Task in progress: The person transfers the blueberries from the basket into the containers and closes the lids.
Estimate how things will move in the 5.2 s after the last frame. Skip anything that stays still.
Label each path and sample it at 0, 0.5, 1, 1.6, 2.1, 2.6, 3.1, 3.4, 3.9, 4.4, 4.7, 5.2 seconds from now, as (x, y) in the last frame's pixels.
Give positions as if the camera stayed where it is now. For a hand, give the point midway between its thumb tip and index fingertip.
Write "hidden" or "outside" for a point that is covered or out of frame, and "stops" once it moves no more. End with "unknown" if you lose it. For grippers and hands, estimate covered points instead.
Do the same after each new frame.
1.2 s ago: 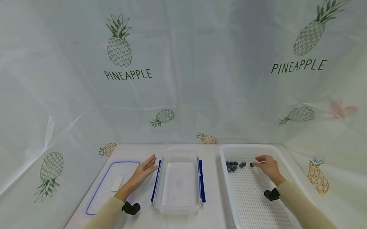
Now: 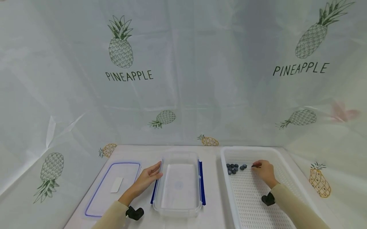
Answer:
blueberry: (253, 166) (255, 164) (249, 158) (235, 154) (221, 152) (211, 153) (200, 154) (195, 157) (188, 161) (183, 163) (177, 167) (177, 167)
right hand: (257, 169) (258, 166) (253, 161) (238, 156) (225, 154) (215, 155) (205, 158) (199, 160) (193, 165) (190, 168) (192, 166) (200, 161)

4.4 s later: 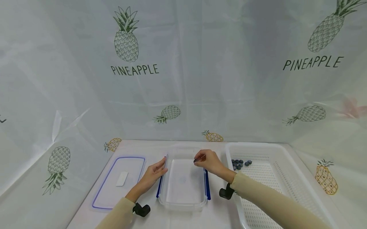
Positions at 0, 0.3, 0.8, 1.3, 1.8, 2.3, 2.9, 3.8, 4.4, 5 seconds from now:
right hand: (196, 164) (197, 162) (206, 157) (217, 153) (232, 150) (247, 152) (256, 158) (255, 163) (255, 162) (259, 160)

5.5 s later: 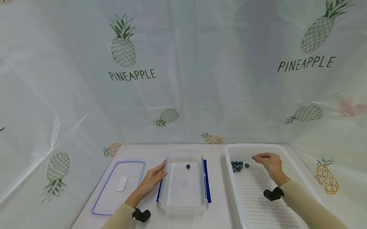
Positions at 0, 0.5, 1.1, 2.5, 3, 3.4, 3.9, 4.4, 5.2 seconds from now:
blueberry: (253, 157) (251, 155) (240, 151) (213, 152) (204, 153) (199, 156) (194, 159) (191, 163) (184, 167)
right hand: (259, 159) (256, 155) (245, 151) (216, 152) (207, 154) (201, 156) (196, 160) (193, 163) (199, 159)

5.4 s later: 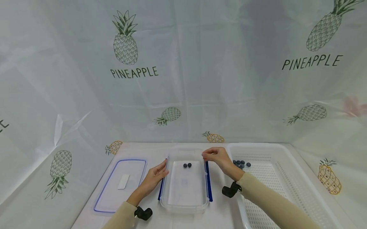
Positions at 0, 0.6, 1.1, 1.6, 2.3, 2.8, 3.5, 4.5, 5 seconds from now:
right hand: (204, 156) (216, 151) (230, 149) (240, 151) (251, 156) (253, 160) (252, 164) stops

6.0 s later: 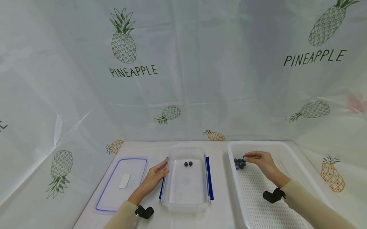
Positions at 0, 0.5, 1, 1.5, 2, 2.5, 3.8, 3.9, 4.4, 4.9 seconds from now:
blueberry: (245, 156) (242, 154) (237, 153) (229, 153) (222, 154) (214, 155) (194, 162) (195, 162) (191, 169) (191, 169)
right hand: (249, 158) (246, 156) (241, 155) (232, 155) (225, 156) (217, 156) (196, 164) (195, 164) (198, 161) (209, 154)

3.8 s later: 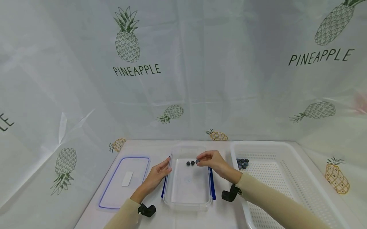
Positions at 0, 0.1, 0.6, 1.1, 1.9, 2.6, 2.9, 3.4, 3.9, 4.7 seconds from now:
right hand: (198, 163) (198, 164) (200, 161) (211, 153) (235, 151) (247, 154) (250, 155) (253, 156) (253, 158) (251, 162)

